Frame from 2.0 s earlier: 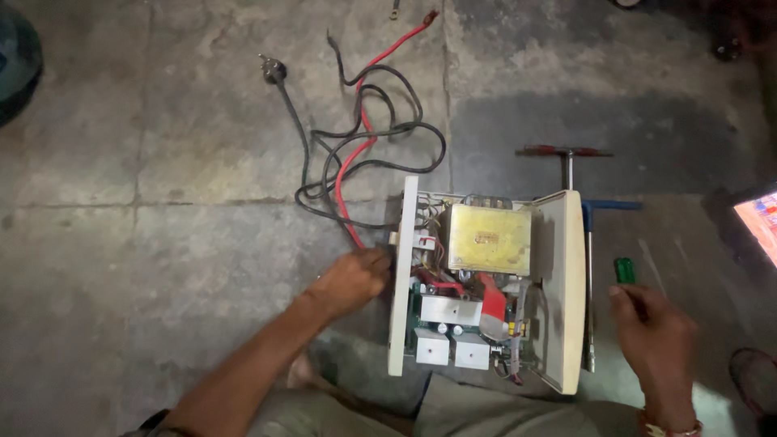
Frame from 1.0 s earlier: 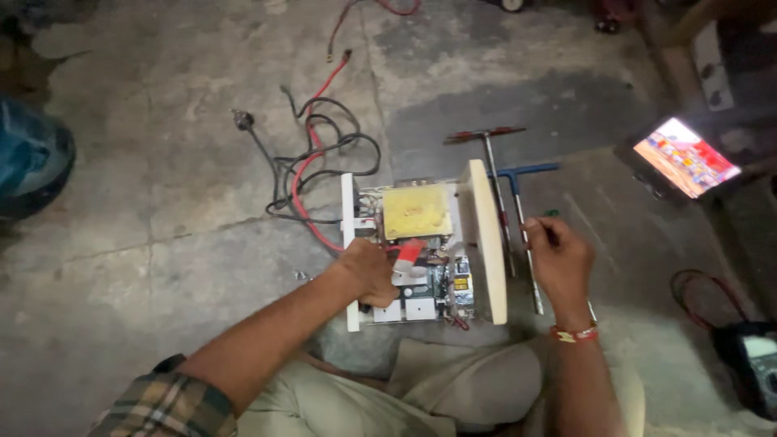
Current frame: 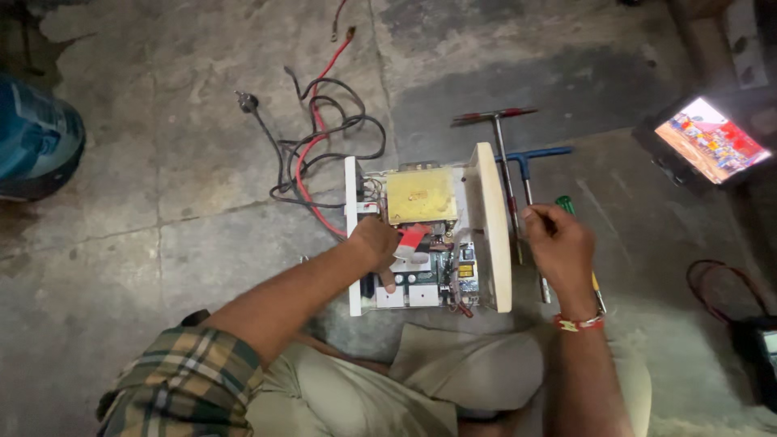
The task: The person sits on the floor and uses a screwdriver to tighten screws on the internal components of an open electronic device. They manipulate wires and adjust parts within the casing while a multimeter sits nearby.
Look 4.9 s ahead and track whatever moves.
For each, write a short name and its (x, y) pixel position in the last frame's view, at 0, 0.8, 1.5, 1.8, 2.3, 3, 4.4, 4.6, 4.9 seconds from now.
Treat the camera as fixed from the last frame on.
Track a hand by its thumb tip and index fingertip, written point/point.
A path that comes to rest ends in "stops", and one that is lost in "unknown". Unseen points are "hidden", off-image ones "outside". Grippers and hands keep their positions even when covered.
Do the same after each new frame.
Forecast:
green-handled screwdriver: (568, 212) (568, 212) (568, 212) (568, 212) (568, 212) (566, 214) (520, 208) (497, 212) (502, 215)
left hand: (390, 287)/(373, 258) (376, 295)/(372, 260) (378, 291)/(373, 259) (385, 295)/(376, 262) (382, 294)/(374, 261) (391, 290)/(377, 258) (350, 173)/(352, 161) (418, 212)/(421, 193) (434, 223)/(444, 204)
right hand: (527, 212)/(530, 207) (522, 218)/(526, 211) (522, 219)/(524, 213) (519, 220)/(523, 214) (517, 219)/(520, 213) (554, 219)/(552, 214) (501, 211)/(542, 168) (476, 211)/(504, 177) (484, 210)/(512, 179)

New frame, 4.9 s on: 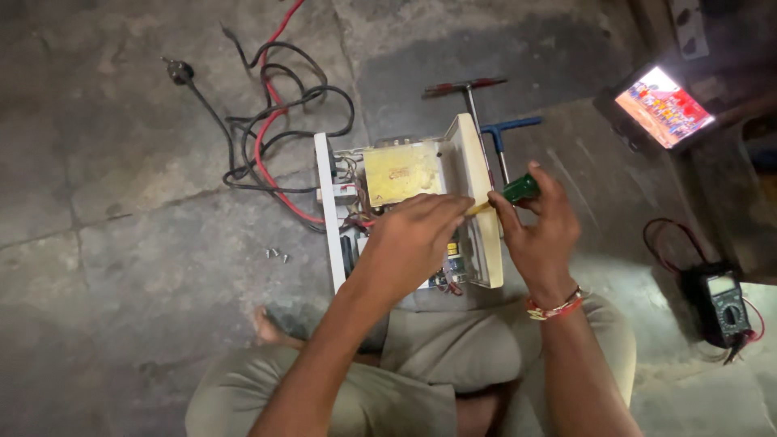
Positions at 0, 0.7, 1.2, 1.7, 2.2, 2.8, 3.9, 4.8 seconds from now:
green-handled screwdriver: (505, 197) (498, 200) (498, 212) (496, 213) (503, 207) (485, 207) (509, 246) (517, 315)
left hand: (454, 222)/(466, 199) (444, 208)/(448, 194) (458, 222)/(467, 205) (357, 182)/(353, 164) (301, 263)/(292, 240) (317, 255)/(311, 239) (341, 262)/(339, 248) (456, 313)/(454, 300)
right hand: (494, 196)/(532, 164) (486, 200)/(519, 170) (504, 195)/(508, 198) (507, 190)/(514, 191) (523, 202)/(518, 205) (505, 190)/(514, 193) (521, 225)/(539, 214) (521, 303)/(538, 300)

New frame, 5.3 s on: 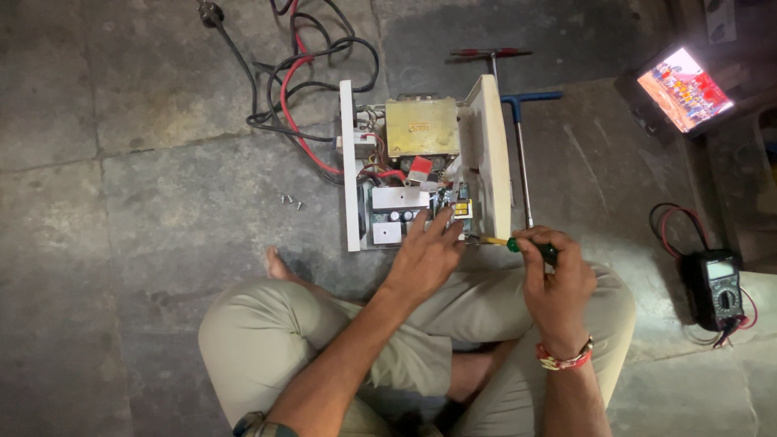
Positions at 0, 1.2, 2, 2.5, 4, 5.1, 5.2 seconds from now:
green-handled screwdriver: (516, 244) hidden (505, 240) (506, 239) (496, 234) stops
left hand: (456, 251)/(456, 243) (469, 250)/(481, 239) (490, 246)/(489, 232) (486, 240)/(487, 235) (496, 246)/(486, 231) (483, 236)/(489, 228) (483, 235)/(486, 228)
right hand: (523, 240)/(538, 236) (508, 242)/(494, 260) (505, 228)/(513, 227) (502, 236)/(508, 231) (524, 207)/(504, 230) (531, 210)/(510, 237) (531, 200)/(510, 237)

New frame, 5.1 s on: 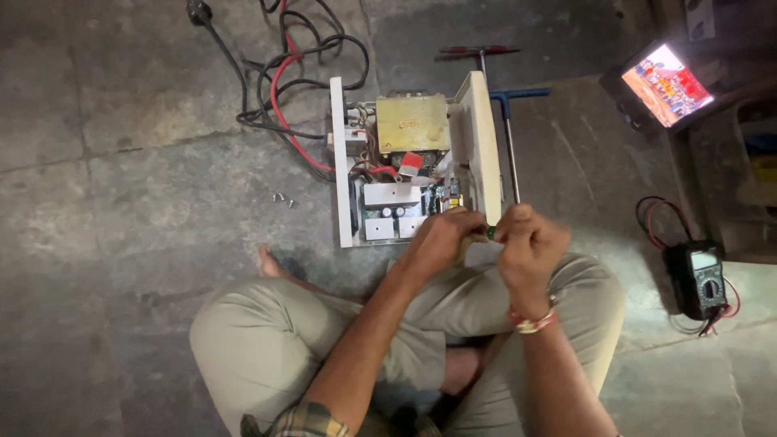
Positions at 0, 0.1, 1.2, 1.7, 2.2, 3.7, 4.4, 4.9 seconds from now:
right hand: (523, 206)/(503, 234) (523, 197)/(503, 234) (497, 209)/(495, 237) (505, 211)/(497, 230) (512, 205)/(505, 213) (492, 208)/(488, 221) (493, 205)/(492, 212) (486, 204)/(489, 211)

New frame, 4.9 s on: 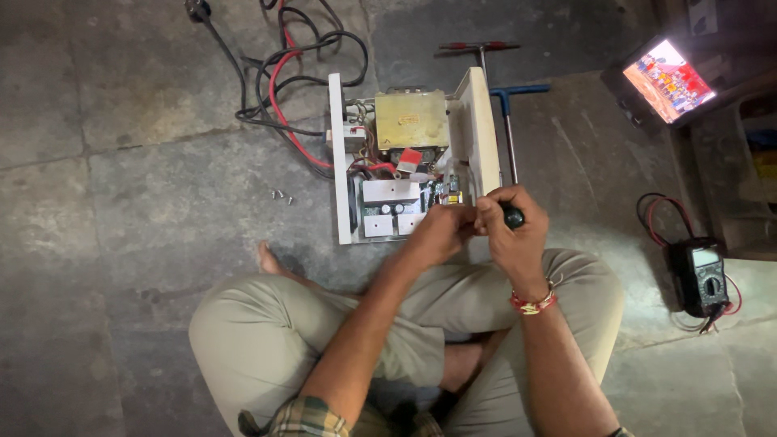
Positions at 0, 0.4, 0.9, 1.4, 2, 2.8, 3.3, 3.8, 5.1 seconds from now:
green-handled screwdriver: (500, 217) (493, 218) (492, 217) (485, 218) (478, 219) (488, 223) (483, 223) (485, 223) (433, 200)
left hand: (477, 230)/(484, 222) (486, 231)/(478, 218) (477, 224)/(481, 211) (482, 227)/(485, 215) (486, 230)/(480, 214) (486, 231)/(483, 220) (481, 230)/(489, 221) (484, 231)/(488, 221) (436, 216)/(428, 191)
right hand: (483, 198)/(486, 205) (504, 193)/(499, 204) (488, 193)/(488, 202) (491, 189)/(483, 208) (501, 236)/(487, 220) (500, 233)/(513, 214) (528, 239)/(488, 221) (522, 235)/(489, 221) (478, 233)/(477, 236)

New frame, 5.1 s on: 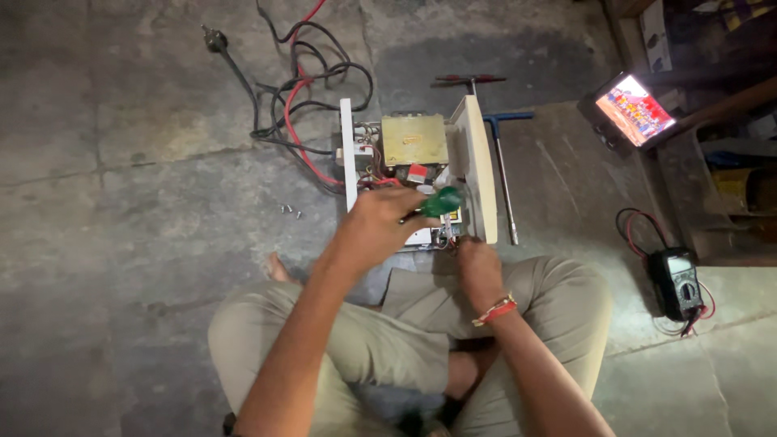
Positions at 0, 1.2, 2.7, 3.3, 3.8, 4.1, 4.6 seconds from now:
green-handled screwdriver: (431, 208) (384, 193) (311, 154) (266, 159) (278, 183) (289, 187) (290, 193)
left hand: (434, 222)/(426, 200) (397, 211)/(386, 192) (311, 173)/(313, 171) (275, 183)/(272, 178) (288, 201)/(281, 201) (290, 201)/(283, 205) (286, 203)/(277, 208)
right hand: (466, 248)/(465, 252) (515, 227)/(514, 226) (390, 258)/(396, 261) (419, 272)/(420, 265) (426, 259)/(425, 255) (431, 259)/(432, 256) (425, 246)/(420, 248)

